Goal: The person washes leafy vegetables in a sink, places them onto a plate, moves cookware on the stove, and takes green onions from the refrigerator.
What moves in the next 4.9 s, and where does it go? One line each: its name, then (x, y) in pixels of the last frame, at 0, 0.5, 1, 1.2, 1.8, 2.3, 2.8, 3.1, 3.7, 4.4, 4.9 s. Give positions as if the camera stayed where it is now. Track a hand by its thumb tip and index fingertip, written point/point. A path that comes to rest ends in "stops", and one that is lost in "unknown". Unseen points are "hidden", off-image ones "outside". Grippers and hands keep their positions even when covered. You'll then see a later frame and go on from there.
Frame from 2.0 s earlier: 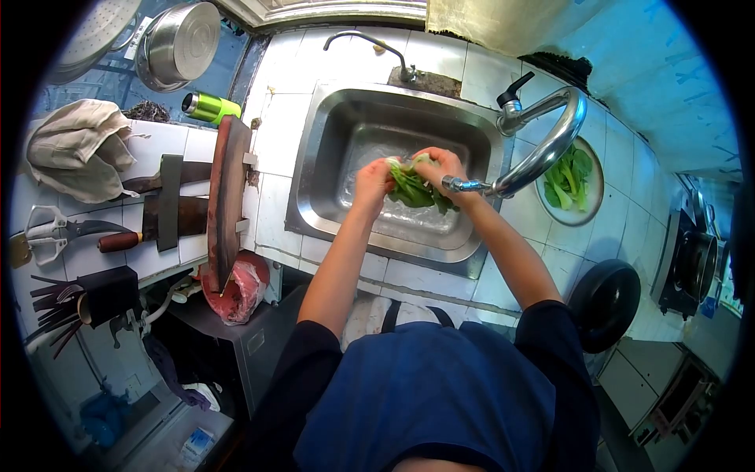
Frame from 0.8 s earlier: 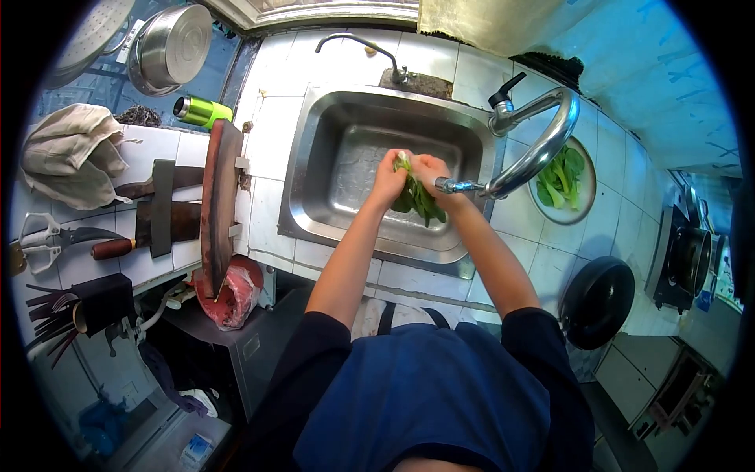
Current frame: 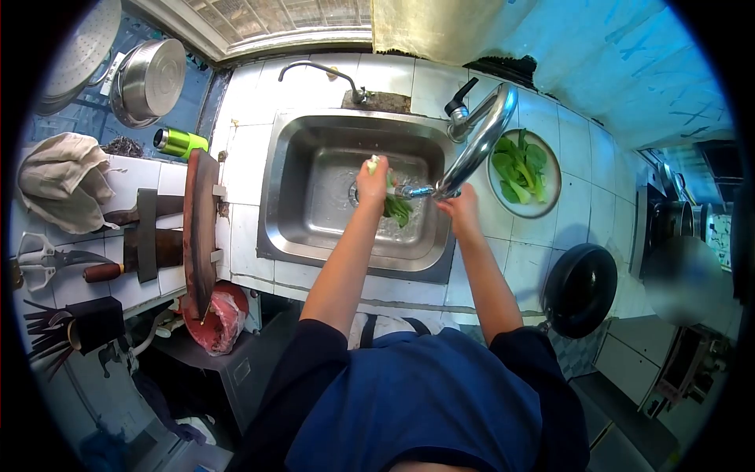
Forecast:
bunch of bok choy: (390, 197) (383, 191) (362, 182) (368, 191) (390, 177) (380, 195) (379, 189) (387, 177) (387, 178) (379, 184) (390, 179)
pile of bok choy leaves: (520, 169) (520, 169) (421, 199) (390, 197) hidden hidden hidden hidden hidden hidden hidden
round brown-rimmed plate: (524, 173) (524, 174) (423, 199) (385, 198) (378, 185) (380, 189) (374, 195) (372, 194) (370, 195) (369, 195) (384, 187)
left hand: (386, 159)/(385, 161) (375, 163)/(368, 157) (337, 154)/(341, 147) (365, 165)/(358, 153) (395, 196)/(402, 171) (368, 187)/(378, 171) (405, 205)/(411, 177) (401, 181)/(398, 158) (370, 207)/(370, 176) (395, 191)/(398, 161) (400, 200)/(367, 173)
right hand: (454, 180)/(449, 179) (517, 203)/(515, 198) (449, 229)/(453, 218) (413, 224)/(415, 214) (413, 214)/(414, 202) (413, 217)/(413, 205) (410, 224)/(409, 212) (408, 225)/(407, 213) (403, 225)/(403, 214) (404, 227)/(403, 214) (413, 220)/(416, 207)

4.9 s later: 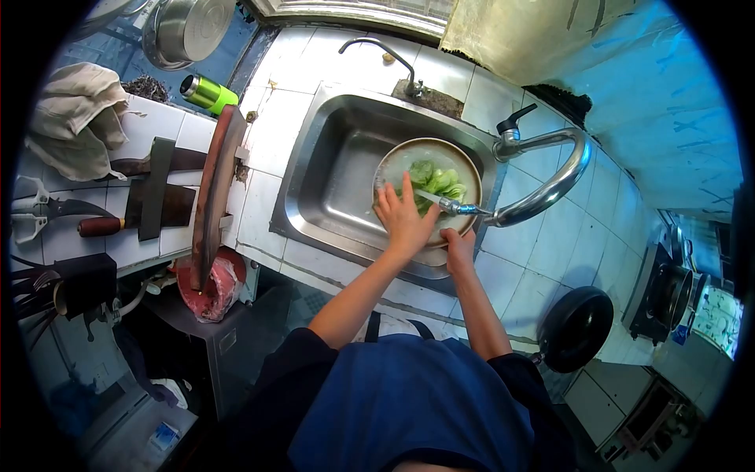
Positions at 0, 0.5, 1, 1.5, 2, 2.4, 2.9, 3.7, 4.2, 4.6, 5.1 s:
bunch of bok choy: (433, 185) (440, 178) (440, 176) (403, 189) (409, 201) (415, 200) (405, 209) (500, 249) (575, 214) stops
round brown-rimmed plate: (427, 194) (430, 185) (433, 182) (409, 191) (413, 199) (418, 201) (408, 209) (501, 248) (576, 215) stops
black faucet lever: (517, 118) (517, 118) (517, 118) (517, 118) (517, 118) (517, 118) (534, 119) stops
left hand: (437, 209)/(411, 173) (460, 193)/(437, 159) (454, 180)/(432, 158) (348, 169)/(344, 160) (367, 207)/(372, 203) (380, 226)/(384, 219) (371, 236)/(375, 227) (451, 235)/(448, 228) (379, 220)/(371, 198) (383, 212)/(383, 205) (366, 239)/(365, 213)
right hand: (443, 230)/(448, 217) (449, 222)/(457, 207) (454, 216)/(459, 205) (435, 225)/(434, 215) (451, 219)/(450, 209) (475, 156)/(486, 140) (511, 124)/(518, 121) (510, 285)/(505, 275) (563, 243)/(560, 237) (568, 240)/(563, 233) (538, 253)/(546, 260)

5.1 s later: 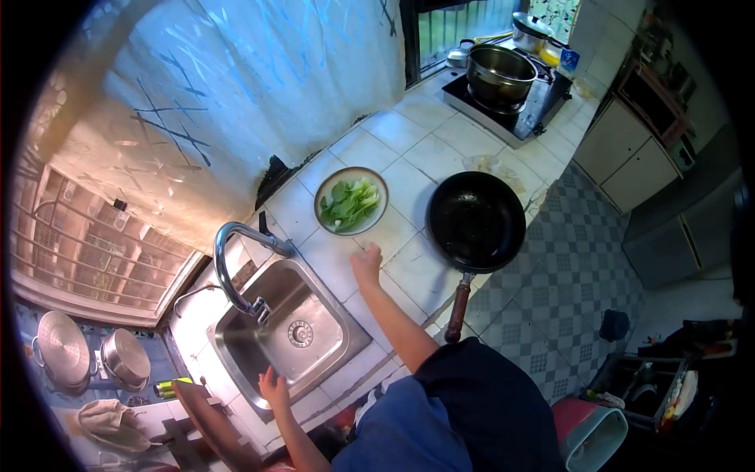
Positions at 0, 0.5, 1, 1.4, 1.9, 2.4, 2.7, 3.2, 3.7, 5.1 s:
black wok with wooden handle: (475, 222) (475, 222) (477, 222) (540, 223) (634, 212) (638, 159) (601, 99) (547, 57) (538, 52) (502, 12)
left hand: (281, 377)/(267, 366) (331, 382)/(330, 371) (401, 360)/(400, 351) (498, 303)/(494, 296) (601, 222)/(599, 221) (617, 149)/(615, 147) (592, 133)/(588, 132) (592, 120)/(584, 122) (594, 117)/(586, 119) (598, 137)/(595, 136)
right hand: (356, 257)/(376, 247) (448, 328)/(447, 316) (452, 298)/(452, 294) (578, 307)/(566, 292) (639, 267)/(634, 257) (649, 189)/(644, 186) (632, 128)/(624, 125) (587, 78)/(579, 76) (576, 75)/(569, 74) (569, 70)/(565, 57)

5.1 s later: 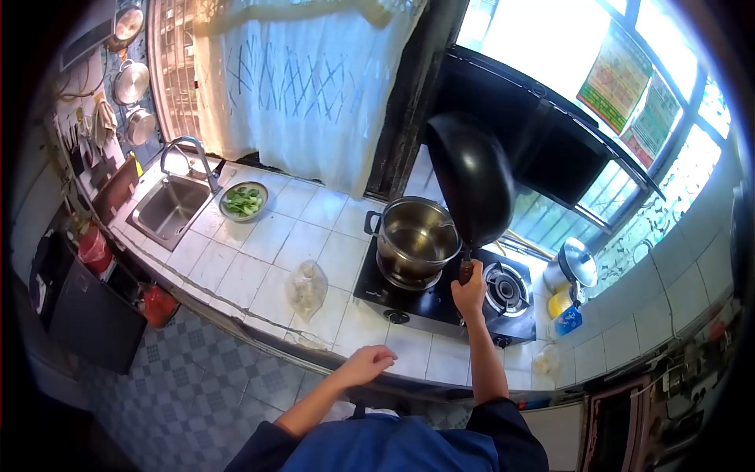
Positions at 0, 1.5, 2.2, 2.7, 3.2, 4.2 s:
black wok with wooden handle: (471, 179) (522, 278) stops
domed steel pot lid: (462, 226) (462, 226) (462, 226) (462, 226) (456, 226) (483, 206)
left hand: (390, 362)/(393, 360) (461, 370)/(457, 366) (452, 370)/(447, 373) (396, 320)/(392, 322) (364, 224)/(359, 224) (344, 300)/(345, 300)
right hand: (459, 280)/(471, 262) (519, 321)/(517, 315) (519, 317)/(519, 322) (510, 239)/(513, 237) (469, 212)/(474, 213) (496, 183)/(499, 191)

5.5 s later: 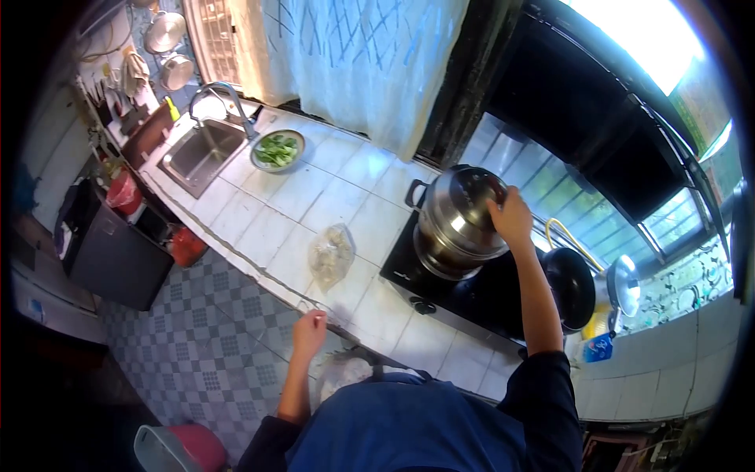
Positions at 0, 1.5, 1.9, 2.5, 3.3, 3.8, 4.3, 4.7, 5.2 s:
black stove knob: hidden (538, 359) (535, 357) (520, 350) (526, 353) stops
left hand: (321, 317)/(321, 315) (495, 395)/(489, 396) (466, 405)/(461, 403) (418, 439)/(415, 437) (394, 444)/(392, 442) (390, 444)/(388, 443) (393, 445)/(391, 444) (387, 447)/(386, 445) (375, 450)/(372, 450)
right hand: (494, 200)/(506, 195) (529, 364)/(531, 365) (524, 359)/(525, 362) (525, 358)/(525, 354) (527, 357)/(532, 357) (529, 356)/(534, 355) (528, 355)/(533, 356) (527, 356)/(532, 357) (521, 366)/(530, 360)

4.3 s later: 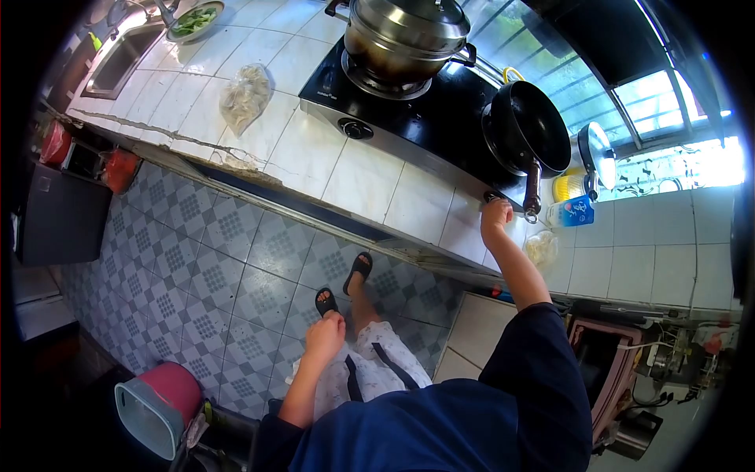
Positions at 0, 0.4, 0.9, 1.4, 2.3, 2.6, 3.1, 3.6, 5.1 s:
left hand: (342, 324)/(340, 322) (335, 327)/(333, 325) (320, 332)/(317, 334) (306, 338)/(305, 331) (393, 413)/(397, 408) (396, 447)/(408, 437) (361, 468)/(370, 465) outside/(379, 470) (382, 464)/(384, 457)
right hand: (497, 205)/(503, 206) (496, 205)/(503, 207) (491, 216)/(501, 209) (447, 319)/(452, 316) (415, 409)/(414, 409) (386, 436)/(394, 437) (365, 446)/(371, 445) outside outside

